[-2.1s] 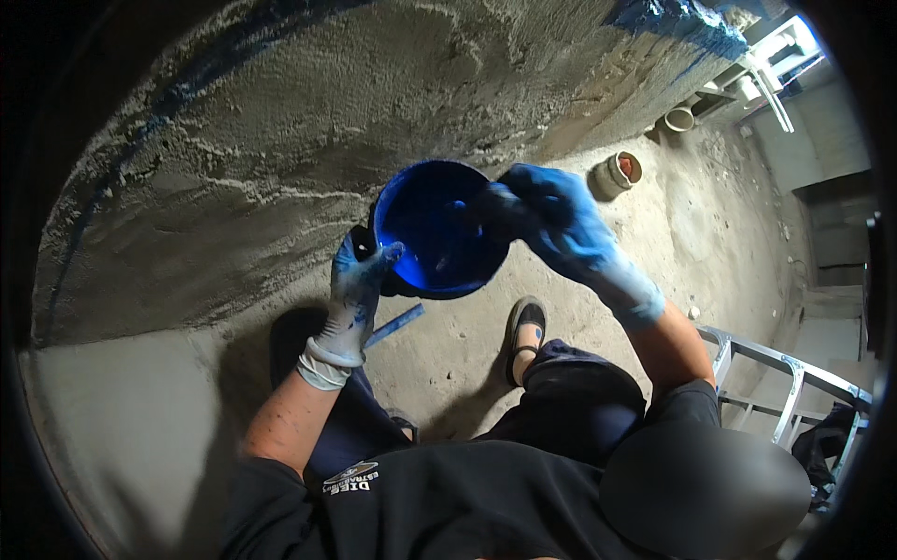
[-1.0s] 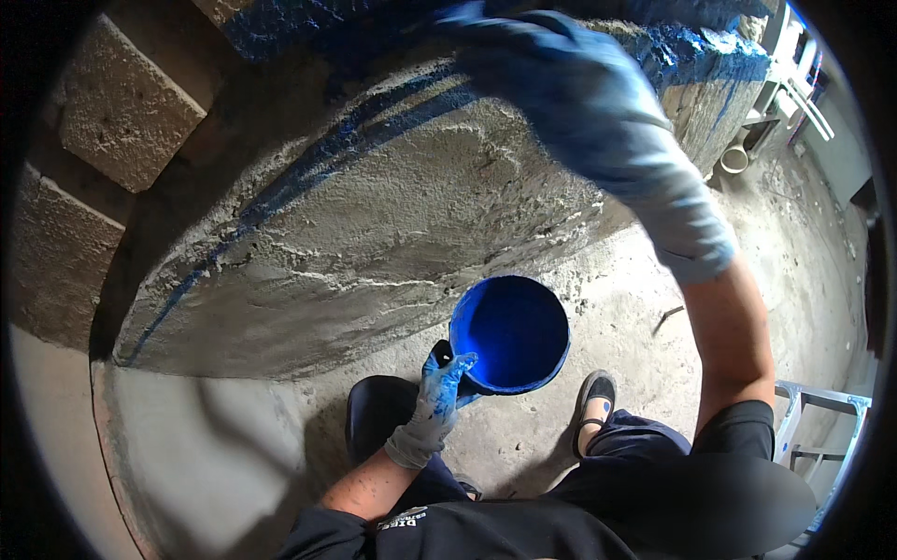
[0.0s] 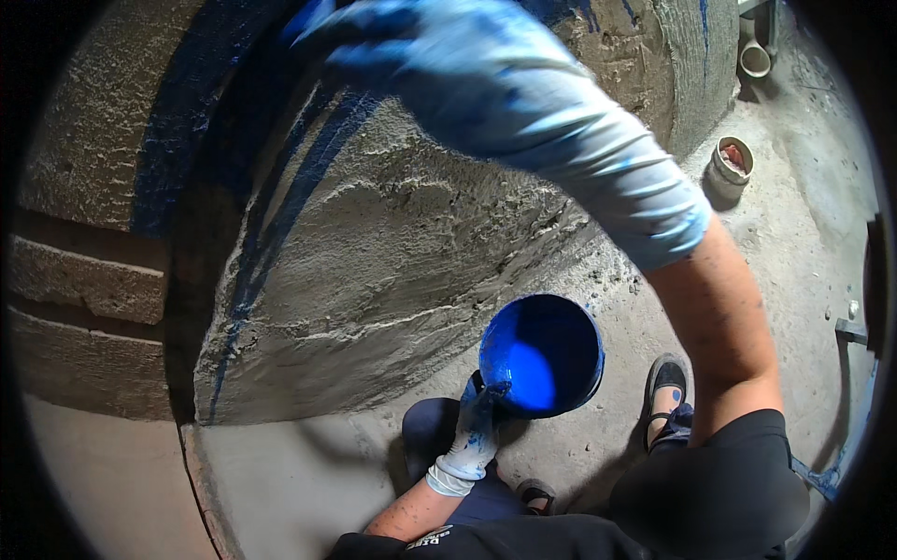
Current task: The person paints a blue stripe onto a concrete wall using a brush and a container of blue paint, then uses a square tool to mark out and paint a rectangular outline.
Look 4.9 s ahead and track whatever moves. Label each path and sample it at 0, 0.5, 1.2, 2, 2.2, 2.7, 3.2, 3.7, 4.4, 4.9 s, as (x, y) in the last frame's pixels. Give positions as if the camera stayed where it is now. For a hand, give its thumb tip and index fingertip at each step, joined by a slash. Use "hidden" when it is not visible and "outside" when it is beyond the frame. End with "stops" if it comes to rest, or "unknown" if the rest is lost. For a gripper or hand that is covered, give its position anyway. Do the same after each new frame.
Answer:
blue paint container: (541, 356) (548, 351) (531, 373) (543, 356) (536, 368) (528, 363) (525, 357) (516, 354) (472, 355) (451, 367)
blue-stained paintbrush: (308, 25) (277, 95) (355, 17) (316, 38) (306, 43) (315, 42) (235, 108) (266, 108) (459, 359) (467, 367)
left hand: (506, 385)/(503, 363) (507, 379)/(507, 362) (507, 401)/(507, 376) (506, 403)/(510, 375) (503, 404)/(513, 371) (495, 409)/(503, 381) (486, 389)/(491, 371) (483, 386)/(485, 368) (442, 379)/(439, 372) (418, 385)/(421, 379)
right hand: (357, 70)/(323, 56) (346, 153)/(296, 144) (435, 14)/(401, 13) outside (411, 29)/(373, 25) (403, 40)/(363, 43) (320, 189)/(281, 167) (359, 187)/(310, 174) (444, 357)/(464, 345) (461, 362)/(479, 354)

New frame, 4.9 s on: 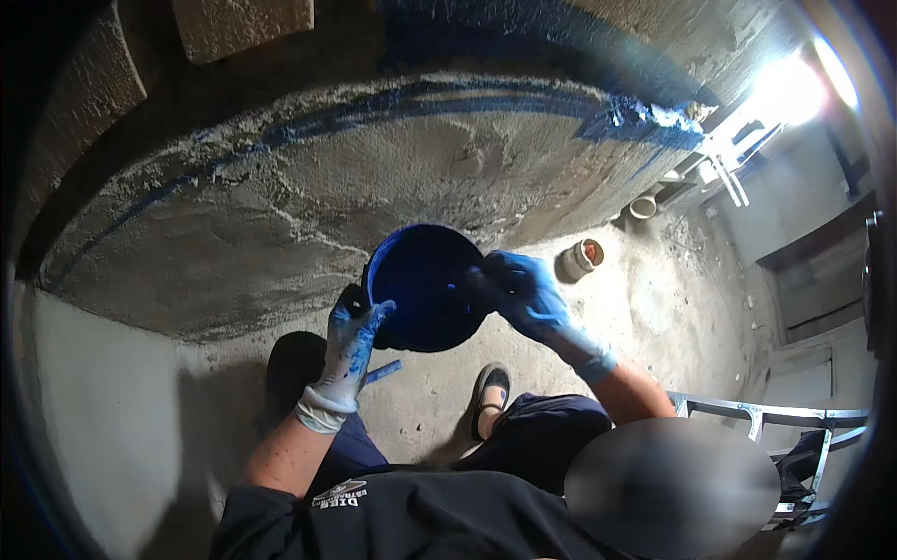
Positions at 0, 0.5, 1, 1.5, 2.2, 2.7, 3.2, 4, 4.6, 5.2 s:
blue paint container: (426, 287) (425, 290) (412, 302) (412, 305) (409, 308) (405, 313) (403, 314) (412, 320) (429, 314) (437, 313)
blue-stained paintbrush: (469, 281) (500, 44) (587, 62) (470, 27) (441, 32) (502, 42) (406, 36) (480, 49) (595, 56) (599, 60)
left hand: (386, 297)/(381, 294) (382, 306)/(377, 304) (378, 319)/(371, 312) (378, 321)/(369, 319) (374, 325)/(368, 323) (370, 329)/(370, 326) (369, 330)/(361, 330) (378, 334)/(369, 332) (393, 328)/(387, 321) (405, 325)/(396, 315)
right hand: (476, 274)/(477, 276) (545, 58)/(529, 44) (607, 69)/(601, 61) (478, 32)/(475, 23) (483, 39)/(475, 31) (523, 24)/(517, 18) (426, 27)/(423, 11) (525, 31)/(501, 22) (619, 54)/(602, 38) (635, 65)/(618, 54)

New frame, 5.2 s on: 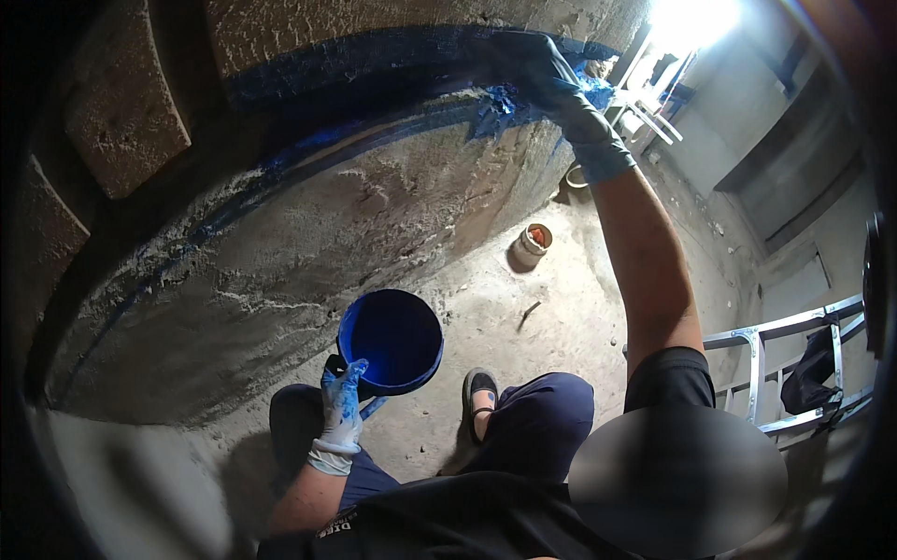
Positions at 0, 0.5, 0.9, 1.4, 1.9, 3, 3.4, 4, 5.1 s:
blue paint container: (390, 343) (390, 340) (396, 338) (395, 335) (400, 321) (422, 322) (422, 319) (413, 325) (398, 330)
blue-stained paintbrush: (462, 63) (504, 68) (478, 76) (488, 96) (405, 302) (521, 86) (440, 83) (489, 80) (505, 95)
left hand: (364, 362)/(354, 355) (365, 360)/(355, 346) (369, 359)/(357, 347) (361, 357)/(358, 348) (365, 346)/(361, 344) (399, 338)/(387, 336) (396, 337)/(387, 333) (385, 346)/(376, 341) (373, 350)/(364, 348)
right hand: (496, 55)/(482, 49) (536, 58)/(525, 53) (513, 76)/(510, 70) (550, 90)/(528, 90) (408, 292)/(410, 298) (528, 108)/(526, 94) (459, 119)/(460, 101) (518, 85)/(509, 75) (543, 96)/(530, 100)

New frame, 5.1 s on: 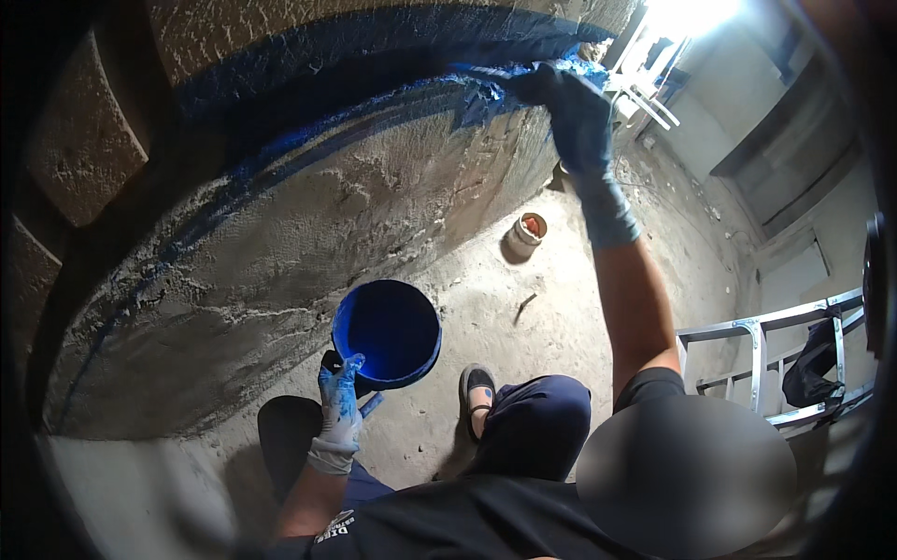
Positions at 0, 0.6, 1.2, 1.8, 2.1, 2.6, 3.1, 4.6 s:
blue paint container: (387, 335) (386, 341) (388, 341) (382, 347) (373, 349) stops
blue-stained paintbrush: (491, 78) (493, 94) (501, 91) (304, 175) (330, 161) (358, 155) (421, 124) (336, 166)
left hand: (361, 356)/(352, 354) (359, 365)/(351, 367) (358, 364)/(352, 361) (353, 367)/(348, 364) (346, 375)/(343, 373) (339, 382)/(334, 376) (348, 372)/(340, 374) (348, 383)/(345, 375)
right hand: (533, 77)/(519, 83) (513, 117)/(506, 121) (521, 116)/(513, 115) (329, 238)/(334, 229) (337, 206)/(342, 213) (378, 187)/(376, 204) (435, 152)/(424, 161) (359, 211)/(361, 224)

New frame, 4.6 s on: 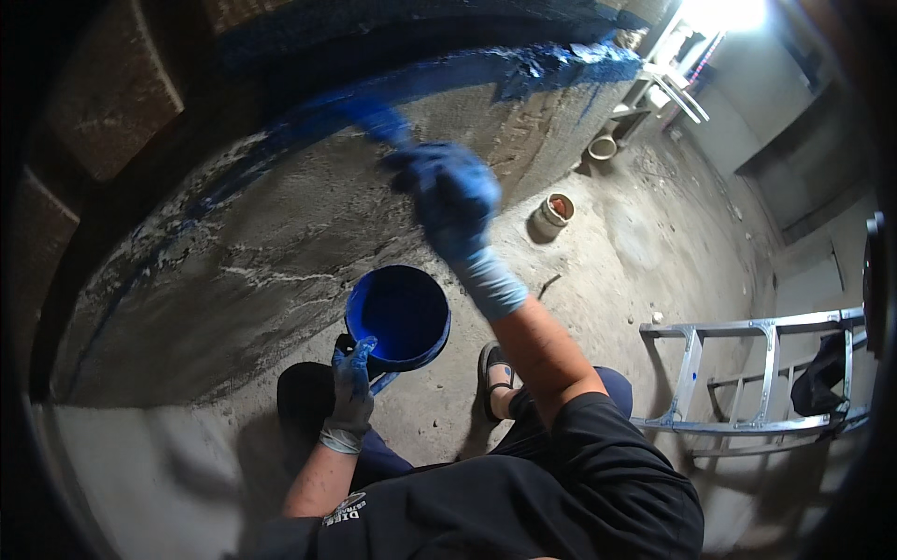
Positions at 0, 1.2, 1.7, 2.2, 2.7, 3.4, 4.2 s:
blue paint container: (398, 319) (345, 345) (335, 343) (316, 350) (310, 350) (295, 356) (285, 370)
blue-stained paintbrush: (385, 126) (219, 228) (219, 216) (258, 184) (299, 334) (305, 357) (160, 255)
left hand: (373, 351)/(370, 343) (326, 362)/(325, 360) (313, 369)/(323, 361) (293, 382)/(302, 370) (287, 377)/(285, 369) (275, 386)/(269, 379) (268, 399)/(266, 393)
right hand: (406, 172)/(407, 185) (244, 284)/(256, 291) (241, 261)/(242, 271) (280, 226)/(280, 232) (298, 309)/(303, 311) (322, 333)/(322, 337) (206, 317)/(189, 311)

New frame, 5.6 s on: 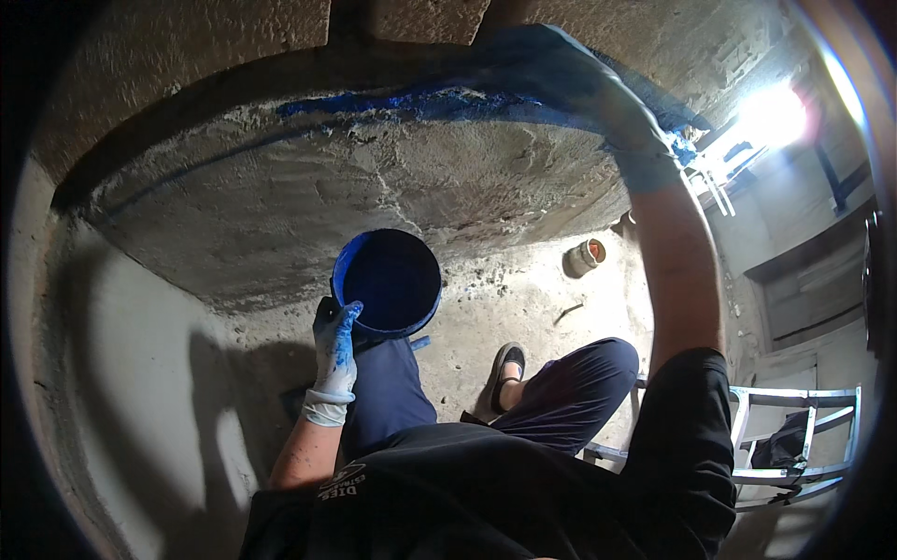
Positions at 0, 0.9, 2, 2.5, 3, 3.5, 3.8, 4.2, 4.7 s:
blue paint container: (387, 284) (386, 282) (376, 286) (367, 289) (371, 287) (376, 285) (382, 282) stops
blue-stained paintbrush: (455, 77) (500, 69) (482, 94) (386, 125) (311, 141) (338, 143) (430, 130) (453, 132) (352, 140)
left hand: (352, 306)/(355, 299) (354, 305)/(354, 297) (347, 307)/(339, 307) (338, 311)/(332, 309) (342, 304)/(336, 307) (347, 302)/(343, 303) (352, 303)/(349, 296) stops
right hand: (499, 85)/(475, 66) (532, 67)/(527, 64) (506, 139)/(487, 121) (408, 180)/(390, 164) (339, 209)/(321, 186) (365, 206)/(347, 185) (440, 186)/(424, 167) (452, 186)/(446, 165) (364, 206)/(345, 177)

